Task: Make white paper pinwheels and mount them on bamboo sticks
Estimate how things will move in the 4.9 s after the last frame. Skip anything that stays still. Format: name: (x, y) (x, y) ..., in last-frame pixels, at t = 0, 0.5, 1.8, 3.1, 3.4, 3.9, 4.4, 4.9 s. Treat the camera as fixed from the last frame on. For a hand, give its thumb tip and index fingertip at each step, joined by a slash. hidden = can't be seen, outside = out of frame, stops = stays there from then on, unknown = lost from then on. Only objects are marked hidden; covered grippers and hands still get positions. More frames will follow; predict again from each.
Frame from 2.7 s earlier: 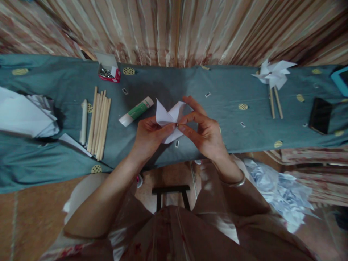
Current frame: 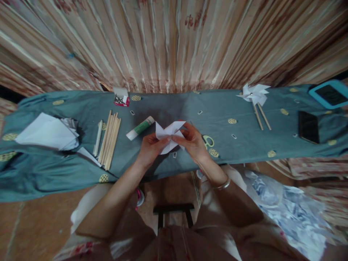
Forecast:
left hand: (175, 137)/(171, 137) (175, 133)/(171, 134) (174, 131)/(172, 131) (174, 132)/(173, 131) (176, 133)/(174, 130) (175, 133)/(174, 132) (175, 133)/(173, 131) (174, 133)/(172, 129)

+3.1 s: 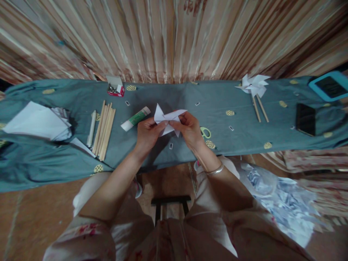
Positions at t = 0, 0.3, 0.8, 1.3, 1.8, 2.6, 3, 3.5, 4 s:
white paper pinwheel: (169, 120) (169, 120) (169, 120) (168, 120) (167, 120) (160, 126) stops
left hand: (169, 121)/(168, 121) (171, 122)/(169, 120) (170, 123)/(169, 122) (170, 122)/(168, 120) (169, 122)/(167, 119) (162, 125)/(159, 127) (160, 131)/(158, 130) (154, 127)/(154, 128) (111, 131)/(113, 124)
right hand: (168, 122)/(175, 116) (169, 122)/(176, 114) (168, 122)/(175, 118) (168, 122)/(173, 117) (166, 122)/(172, 117) (160, 129)/(163, 120) (158, 129)/(164, 123) (158, 129)/(164, 122) (160, 128)/(166, 121)

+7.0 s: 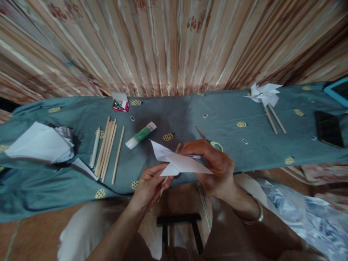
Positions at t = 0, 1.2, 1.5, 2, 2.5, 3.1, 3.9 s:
white paper pinwheel: (177, 162) (177, 163) (177, 163) (176, 158) (174, 147) (165, 171) (166, 174)
bamboo stick: (169, 172) (168, 174) (168, 175) (168, 178) (162, 183) (162, 216) (170, 215)
left hand: (173, 170)/(170, 177) (174, 174)/(171, 174) (174, 175)/(170, 174) (174, 175)/(170, 179) (172, 169)/(170, 169) (170, 199)/(167, 191) (174, 201)/(173, 195)
right hand: (187, 158)/(181, 157) (187, 160)/(181, 157) (187, 159)/(181, 157) (183, 157)/(183, 154) (174, 148)/(176, 142) (165, 170)/(164, 165) (171, 171)/(166, 170)

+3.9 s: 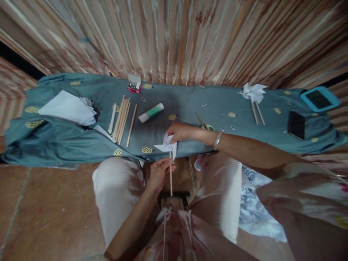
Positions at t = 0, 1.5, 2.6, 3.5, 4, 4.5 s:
white paper pinwheel: (169, 144) (168, 144) (175, 118) (191, 102) stops
bamboo stick: (171, 170) (173, 170) (176, 147) (186, 128) stops
metal thumbtack: hidden hidden (175, 118) (192, 102) stops
left hand: (175, 159)/(173, 159) (176, 158)/(174, 159) (180, 144)/(177, 143) (192, 126)/(188, 126) stops
right hand: (172, 143)/(168, 143) (171, 143)/(171, 142) (204, 100)/(204, 98) (194, 107)/(195, 115) (195, 107)/(196, 115) (191, 108)/(191, 119)

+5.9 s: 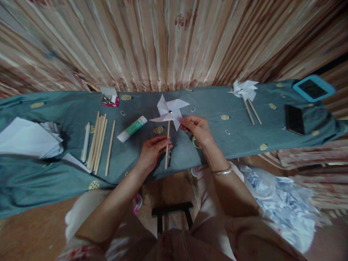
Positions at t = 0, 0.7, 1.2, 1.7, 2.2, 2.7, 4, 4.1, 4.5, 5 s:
white paper pinwheel: (170, 112) (169, 111) (169, 111) (174, 114) (175, 114) (173, 113) (171, 112) (171, 112) (171, 113) (178, 117)
metal thumbtack: (171, 112) (169, 111) (169, 111) (175, 114) (175, 114) (173, 113) (171, 112) (171, 112) (171, 113) (178, 117)
right hand: (176, 118)/(181, 124) (172, 123)/(177, 128) (169, 126)/(175, 131) (193, 110)/(193, 113) (188, 116)/(189, 118) (185, 119)/(186, 123) (172, 125)/(177, 129) (172, 126)/(176, 130) (180, 119)/(183, 132) (187, 115)/(187, 119)

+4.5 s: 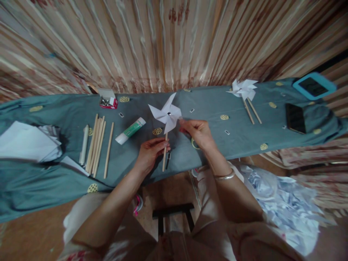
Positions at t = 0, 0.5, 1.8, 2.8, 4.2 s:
white paper pinwheel: (169, 114) (176, 118) (171, 116) (170, 115) (166, 112)
metal thumbtack: (169, 114) (176, 118) (171, 116) (170, 115) (166, 112)
right hand: (178, 120)/(181, 133) (185, 116)/(186, 120) (178, 122)/(181, 126) (172, 127)/(178, 131) (175, 126)/(179, 134)

